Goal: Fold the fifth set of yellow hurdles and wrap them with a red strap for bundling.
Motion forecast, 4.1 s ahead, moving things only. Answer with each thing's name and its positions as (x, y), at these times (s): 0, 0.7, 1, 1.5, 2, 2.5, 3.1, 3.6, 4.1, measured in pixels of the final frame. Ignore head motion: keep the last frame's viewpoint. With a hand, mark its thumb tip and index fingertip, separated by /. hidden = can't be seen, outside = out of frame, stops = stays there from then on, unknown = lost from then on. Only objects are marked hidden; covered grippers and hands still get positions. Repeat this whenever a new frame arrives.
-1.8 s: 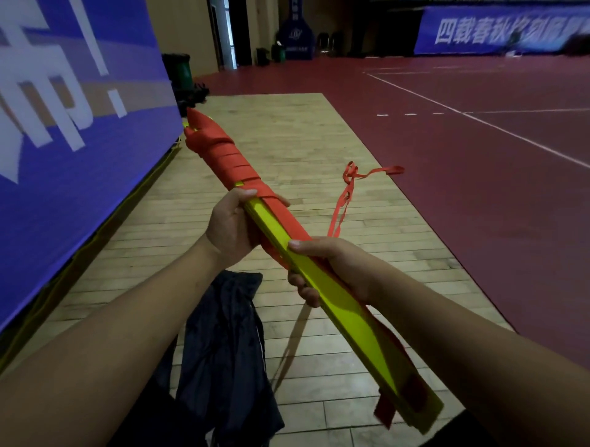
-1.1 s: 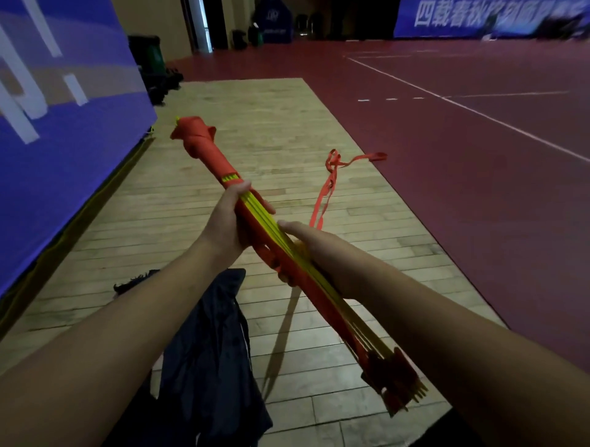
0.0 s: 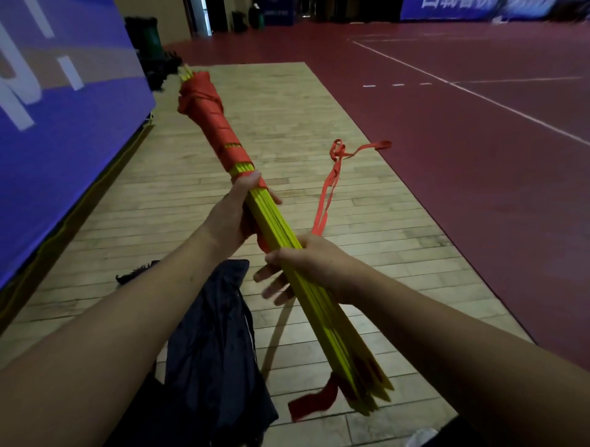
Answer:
bundle of yellow hurdle slats: (272, 226) (275, 228) (282, 226) (270, 222) (278, 216) (258, 219) (282, 225) (266, 216) (264, 214)
long red strap: (265, 241) (291, 219) (264, 242) (258, 240) (256, 246) (268, 201) (266, 258) (256, 236) (262, 252)
left hand: (265, 175)/(277, 198) (267, 173)/(277, 195) (263, 171)/(276, 201) (263, 178)/(269, 195) (272, 177)/(272, 216) (255, 188)/(271, 197) (292, 200)/(282, 223) (251, 175)/(266, 185) (268, 184)/(271, 217)
right hand: (267, 259)/(265, 261) (273, 244)/(268, 253) (277, 252)/(282, 258) (268, 247)/(280, 252) (285, 253)/(299, 236) (259, 275)/(259, 271) (284, 259)/(297, 247) (264, 261)/(266, 239) (293, 261)/(292, 239)

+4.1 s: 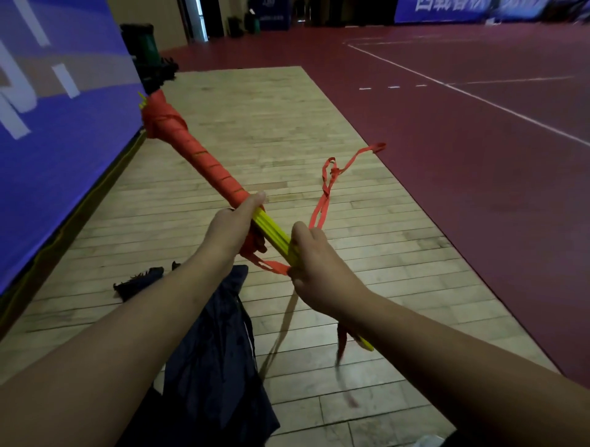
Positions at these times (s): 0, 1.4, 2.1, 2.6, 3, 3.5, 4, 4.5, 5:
bundle of yellow hurdle slats: (261, 221) (256, 202) (241, 194) (262, 199) (252, 197) (257, 194) (258, 186) (263, 178) (248, 188)
long red strap: (260, 260) (257, 248) (252, 193) (266, 262) (261, 237) (270, 258) (272, 251) (271, 259) (266, 240)
left hand: (265, 191)/(268, 224) (250, 170)/(258, 188) (254, 205)/(269, 201) (290, 203)/(284, 224) (255, 193)/(268, 196) (291, 196)/(286, 221) (269, 175)/(280, 196) (296, 191)/(291, 216) (264, 185)/(265, 198)
right hand: (292, 269)/(290, 247) (262, 241)/(276, 261) (258, 270)/(260, 265) (286, 252)/(297, 248) (263, 258)/(270, 256) (288, 255)/(297, 241) (271, 237)/(286, 245) (292, 247)/(298, 231) (267, 236)/(278, 253)

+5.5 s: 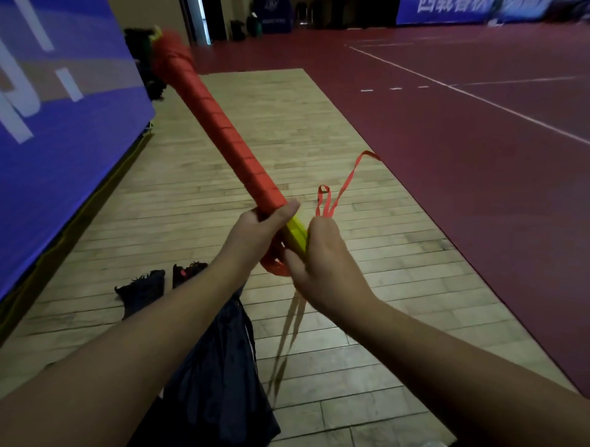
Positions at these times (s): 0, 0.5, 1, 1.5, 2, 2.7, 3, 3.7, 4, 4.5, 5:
bundle of yellow hurdle slats: (260, 184) (256, 187) (233, 178) (260, 191) (250, 181) (237, 175) (225, 186) (210, 163) (228, 186) (229, 170) (250, 178)
long red strap: (273, 265) (267, 264) (263, 267) (255, 263) (263, 253) (260, 265) (249, 240) (257, 262) (263, 274) (255, 260) (241, 257)
left hand: (302, 201)/(296, 220) (277, 186)/(289, 224) (288, 209)/(278, 218) (269, 194)/(273, 236) (277, 211)/(280, 217) (284, 208)/(275, 222) (246, 218)/(272, 220) (257, 218)/(271, 219) (254, 211)/(271, 222) (272, 210)/(272, 218) (282, 204)/(271, 230)
right hand: (282, 250)/(299, 235) (279, 223)/(288, 255) (270, 250)/(291, 235) (272, 253)/(284, 253) (268, 261)/(267, 264) (268, 254)/(289, 242) (252, 271)/(263, 274) (256, 268)/(267, 257) (255, 253)/(273, 263) (262, 244)/(281, 234) (274, 253)/(292, 263)

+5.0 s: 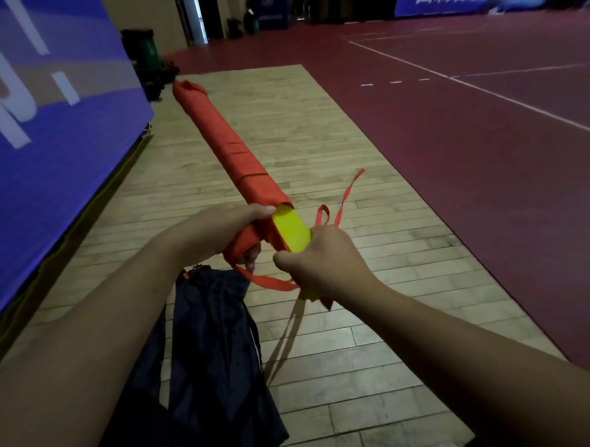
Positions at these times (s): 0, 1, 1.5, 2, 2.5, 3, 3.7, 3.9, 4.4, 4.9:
bundle of yellow hurdle slats: (251, 180) (254, 182) (241, 170) (234, 158) (261, 204) (251, 196) (350, 233) (350, 228) (356, 225) (357, 208)
long red strap: (243, 263) (259, 267) (257, 264) (265, 261) (243, 271) (264, 283) (300, 323) (330, 276) (303, 336) (343, 261)
left hand: (285, 206)/(274, 233) (288, 197)/(283, 220) (274, 201)/(277, 217) (276, 203)/(275, 203) (285, 222)/(277, 246) (292, 228)/(285, 231) (360, 297)/(338, 314) (353, 303)/(336, 299) (348, 312)/(348, 320) (350, 306)/(350, 302)
right hand: (277, 258)/(297, 267) (276, 250)/(305, 243) (276, 257)/(278, 256) (266, 234)/(278, 235) (276, 269)/(291, 270) (305, 211)/(305, 241) (330, 204)/(334, 210) (336, 189)/(338, 201) (330, 189)/(334, 200) (356, 165)/(344, 183)

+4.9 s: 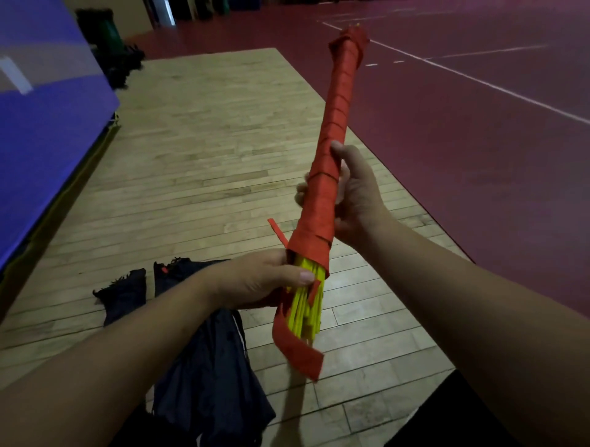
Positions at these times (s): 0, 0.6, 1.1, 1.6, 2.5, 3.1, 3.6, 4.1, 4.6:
bundle of yellow hurdle slats: (323, 189) (331, 186) (329, 186) (321, 199) (320, 196) (318, 169) (300, 189) (305, 194) (297, 182)
long red strap: (312, 241) (290, 310) (314, 256) (313, 255) (316, 257) (307, 248) (317, 262) (307, 240) (309, 246)
left hand: (318, 284)/(320, 281) (304, 332)/(305, 323) (329, 296)/(306, 303) (330, 284)/(309, 308) (341, 305)/(322, 302) (325, 289)/(305, 284) (331, 304)/(320, 302) (330, 287)/(325, 261) (330, 271)/(314, 276)
right hand: (321, 146)/(312, 165) (308, 168)/(315, 179) (306, 181)/(323, 185) (303, 187)/(306, 189) (294, 169)/(301, 179) (299, 167)/(306, 172) (273, 184)/(287, 198) (320, 145)/(295, 176) (279, 160)/(285, 181)

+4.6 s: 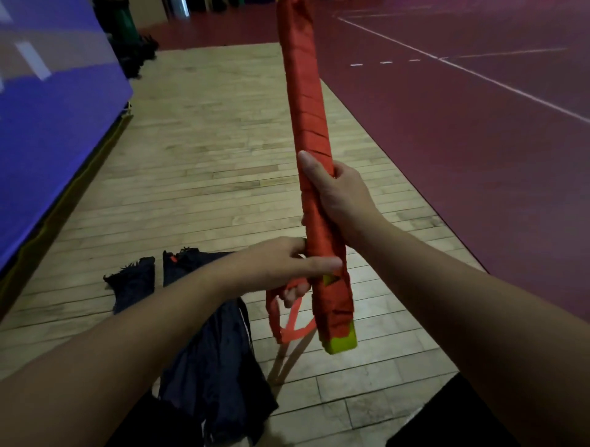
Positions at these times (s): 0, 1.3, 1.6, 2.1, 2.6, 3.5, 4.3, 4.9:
bundle of yellow hurdle slats: (316, 175) (332, 211) (331, 187) (328, 231) (329, 200) (336, 188) (340, 183) (332, 181)
long red strap: (324, 240) (337, 258) (325, 248) (339, 268) (322, 249) (328, 249) (325, 248) (327, 256)
left hand: (346, 264)/(328, 269) (340, 292)/(335, 290) (349, 277)/(334, 270) (339, 295)/(332, 298) (340, 289)/(333, 274) (340, 302)/(336, 278) (339, 299)/(327, 283) (316, 304)/(295, 306)
right hand: (299, 152)/(303, 174) (307, 182)/(308, 193) (312, 166)/(312, 175) (296, 180)/(301, 189) (339, 147)/(330, 161) (338, 148)/(334, 162) (327, 166)/(330, 172) (307, 176)/(314, 179)

